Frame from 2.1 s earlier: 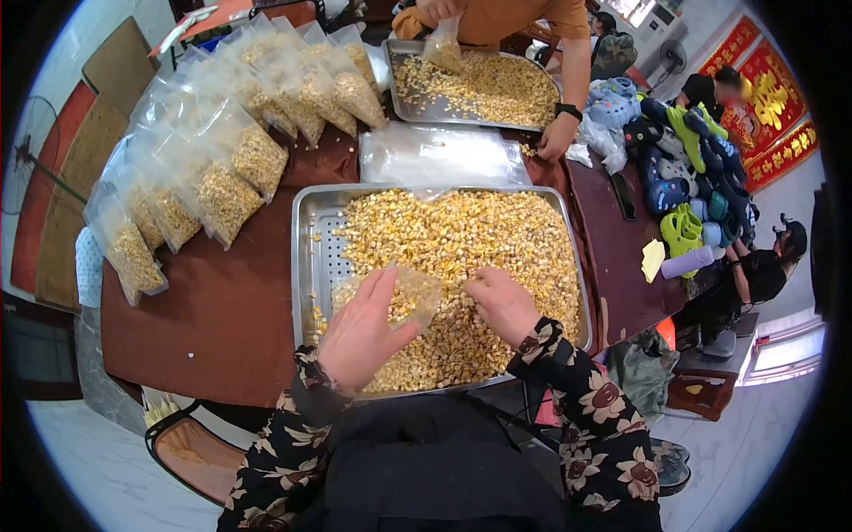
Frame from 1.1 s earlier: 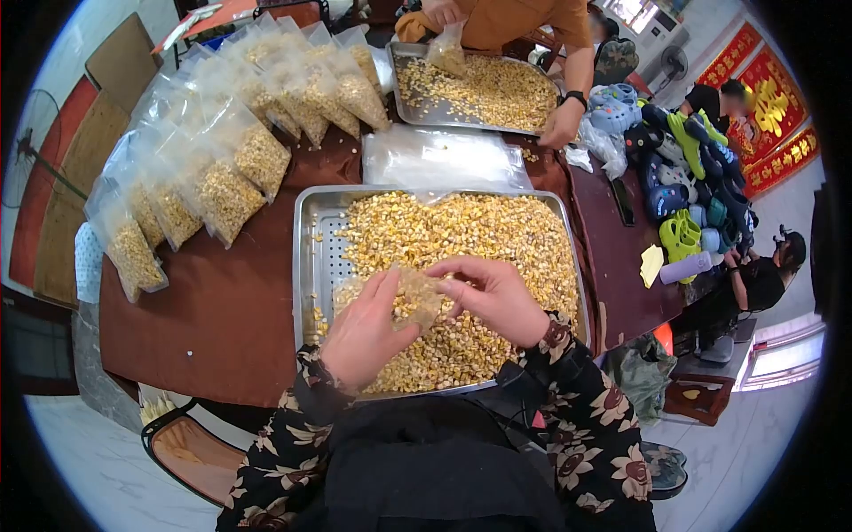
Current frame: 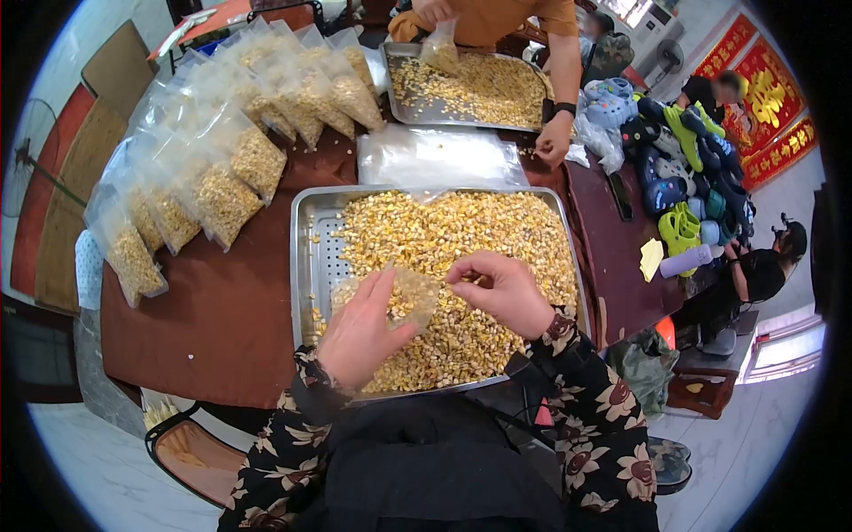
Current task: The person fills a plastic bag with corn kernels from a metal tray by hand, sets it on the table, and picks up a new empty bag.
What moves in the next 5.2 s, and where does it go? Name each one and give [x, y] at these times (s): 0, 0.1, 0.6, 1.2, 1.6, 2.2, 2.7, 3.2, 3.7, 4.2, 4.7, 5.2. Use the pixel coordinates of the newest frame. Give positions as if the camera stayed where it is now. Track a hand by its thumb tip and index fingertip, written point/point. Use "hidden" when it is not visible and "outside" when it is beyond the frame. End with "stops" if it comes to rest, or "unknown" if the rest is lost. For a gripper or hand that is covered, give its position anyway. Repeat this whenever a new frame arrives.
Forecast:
clear plastic bag with corn kernels: [405, 298] [403, 299] [401, 296] [405, 296] [404, 295] [409, 306] [432, 296] [400, 302] stops
right hand: [458, 287]/[453, 280] [434, 292]/[425, 282] [495, 305]/[491, 265] [483, 308]/[482, 289] [449, 292]/[446, 273] [480, 280]/[489, 242] [474, 287]/[473, 279] [422, 295]/[414, 281] [513, 320]/[518, 277] [487, 314]/[488, 287] [454, 286]/[452, 271] [497, 272]/[499, 252]

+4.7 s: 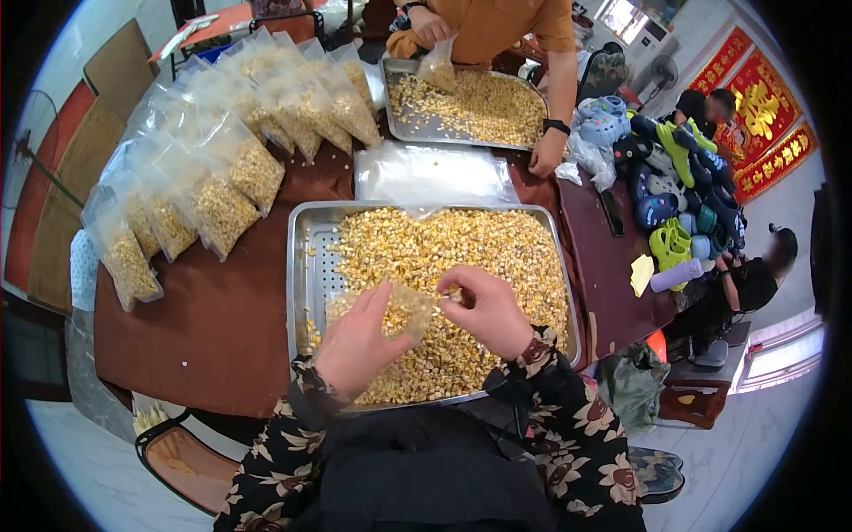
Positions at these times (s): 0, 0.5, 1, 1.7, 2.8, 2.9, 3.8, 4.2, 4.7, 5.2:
right hand: [448, 302]/[446, 287] [489, 289]/[492, 269] [505, 311]/[516, 286] [439, 296]/[437, 278] [467, 304]/[464, 294] [466, 301]/[463, 294] [444, 329]/[422, 292] [465, 314]/[458, 302] [416, 312]/[409, 299] [480, 341]/[481, 283]

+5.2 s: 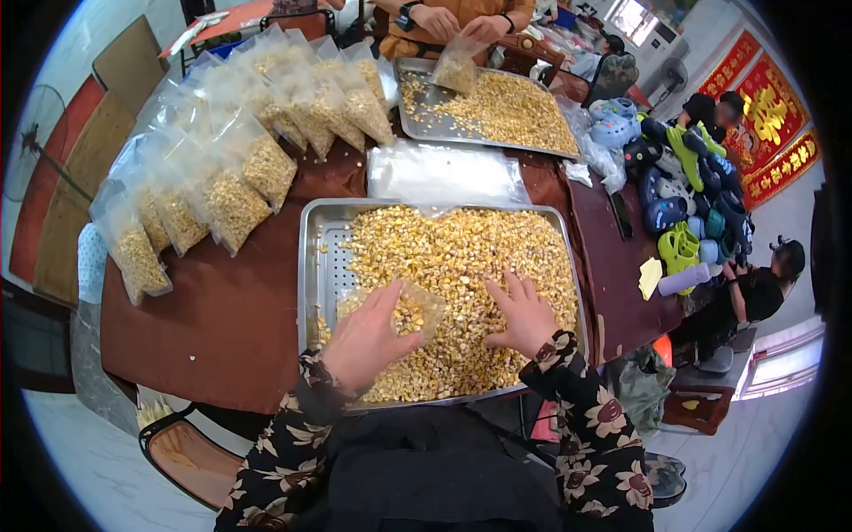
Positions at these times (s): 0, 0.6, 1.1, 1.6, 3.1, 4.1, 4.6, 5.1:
clear plastic bag with corn kernels: [410, 310] [412, 312] [393, 315] [334, 324] [330, 346] [338, 325] [342, 326] [348, 326]
left hand: [418, 339]/[394, 283] [419, 340]/[395, 283] [409, 337]/[387, 283] [311, 339]/[321, 276] [304, 310]/[301, 284] [278, 343]/[278, 337] [298, 336]/[287, 322] [332, 343]/[321, 302]
right hand: [490, 340]/[493, 283] [477, 307]/[478, 298] [411, 320]/[399, 297] [473, 303]/[471, 290] [356, 334]/[352, 322] [376, 282]/[377, 282] [382, 286]/[380, 289] [388, 294]/[385, 294]

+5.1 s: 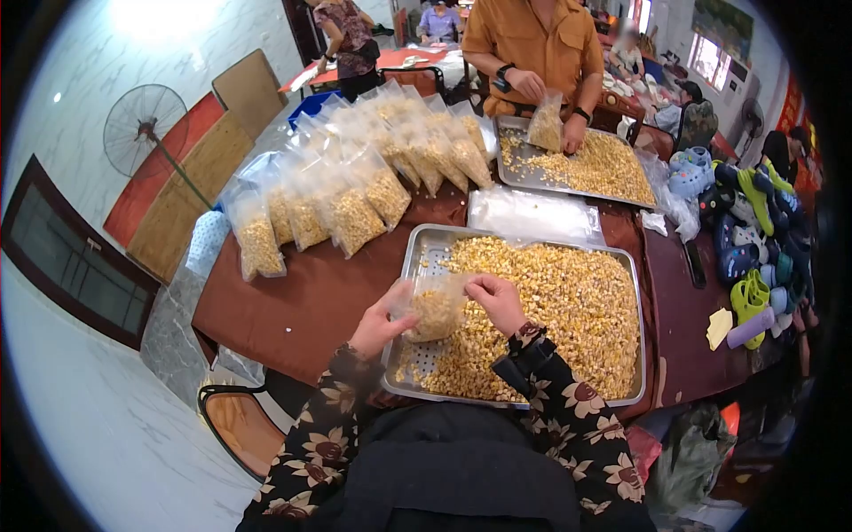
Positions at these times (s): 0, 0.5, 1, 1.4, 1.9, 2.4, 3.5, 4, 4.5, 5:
clear plastic bag with corn kernels: [433, 307] [415, 289] [426, 307] [446, 317] [478, 325] [397, 336] [276, 232] [268, 227] [280, 239] [280, 239]
left hand: [417, 315]/[416, 286] [371, 273]/[398, 275] [395, 307]/[414, 297] [403, 307]/[432, 303] [433, 311]/[458, 310] [349, 333]/[375, 330] [250, 227]/[252, 227] [281, 254]/[282, 236] [278, 270]/[293, 259] [281, 260]/[287, 247]
right hand: [468, 288]/[466, 290] [434, 326]/[438, 279] [440, 353]/[444, 316] [493, 339]/[481, 335] [528, 348]/[516, 346] [493, 365]/[475, 364] [399, 337]/[398, 342] [411, 329]/[405, 337] [414, 342]/[410, 344] [476, 350]/[470, 366]

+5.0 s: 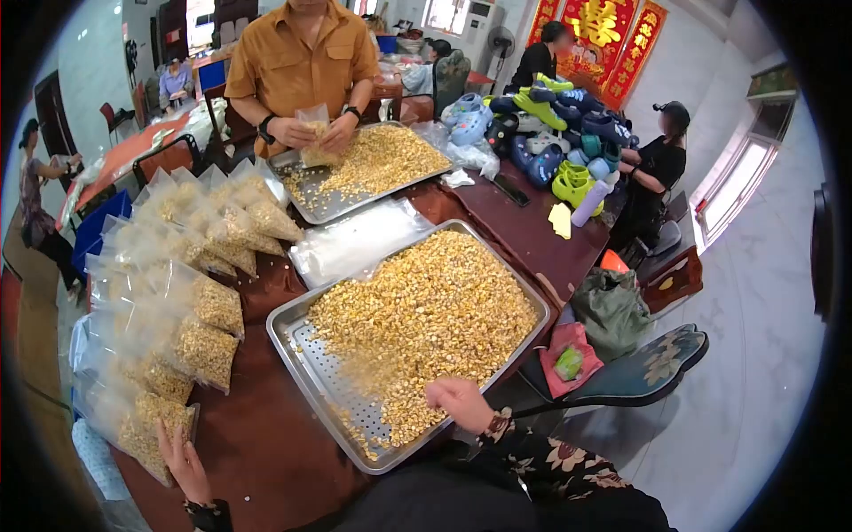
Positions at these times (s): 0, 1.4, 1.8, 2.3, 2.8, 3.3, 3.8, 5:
empty clear plastic bag: hidden [357, 239] [357, 239] [351, 242] [356, 217] [408, 346] [374, 376] [429, 350]
left hand: [186, 446]/[178, 428] [409, 517]/[399, 510] [392, 506]/[383, 497] [377, 526]/[366, 520] [363, 501]/[352, 492] [379, 424]/[316, 404] [343, 426]/[338, 428] [420, 431]/[422, 426]
right hand: [429, 388]/[432, 403] [380, 244]/[379, 247] [359, 256]/[367, 248] [355, 263]/[360, 255] [355, 205]/[360, 209] [392, 286]/[375, 307] [436, 365]/[422, 382] [459, 395]/[439, 386]

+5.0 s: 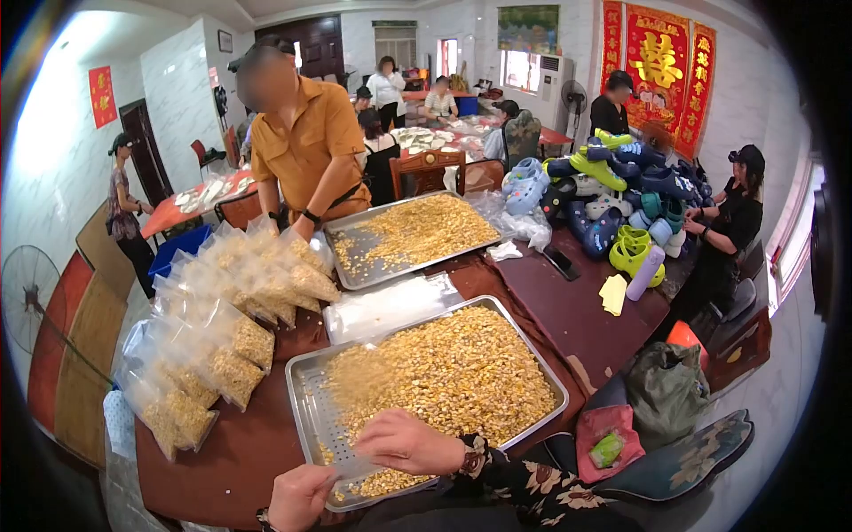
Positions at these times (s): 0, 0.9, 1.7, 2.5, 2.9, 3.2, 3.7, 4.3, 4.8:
empty clear plastic bag: [343, 415] [312, 428] [323, 445] [271, 460] [246, 459] [255, 460] [264, 464] [261, 464] [273, 468]
left hand: [330, 477]/[335, 474] [265, 461]/[279, 451] [270, 456]/[282, 461] [265, 468]/[225, 459] [284, 476]/[260, 476] [273, 468]/[261, 467] [269, 476]/[252, 449] [285, 490]/[286, 472] [300, 496]/[304, 489]
right hand: [374, 462]/[358, 449] [403, 409]/[395, 415] [405, 427]/[400, 428] [332, 444]/[335, 447] [291, 466]/[305, 463] [291, 487]/[298, 478] [303, 458]/[308, 455] [311, 447]/[312, 441] [322, 451]/[321, 446]

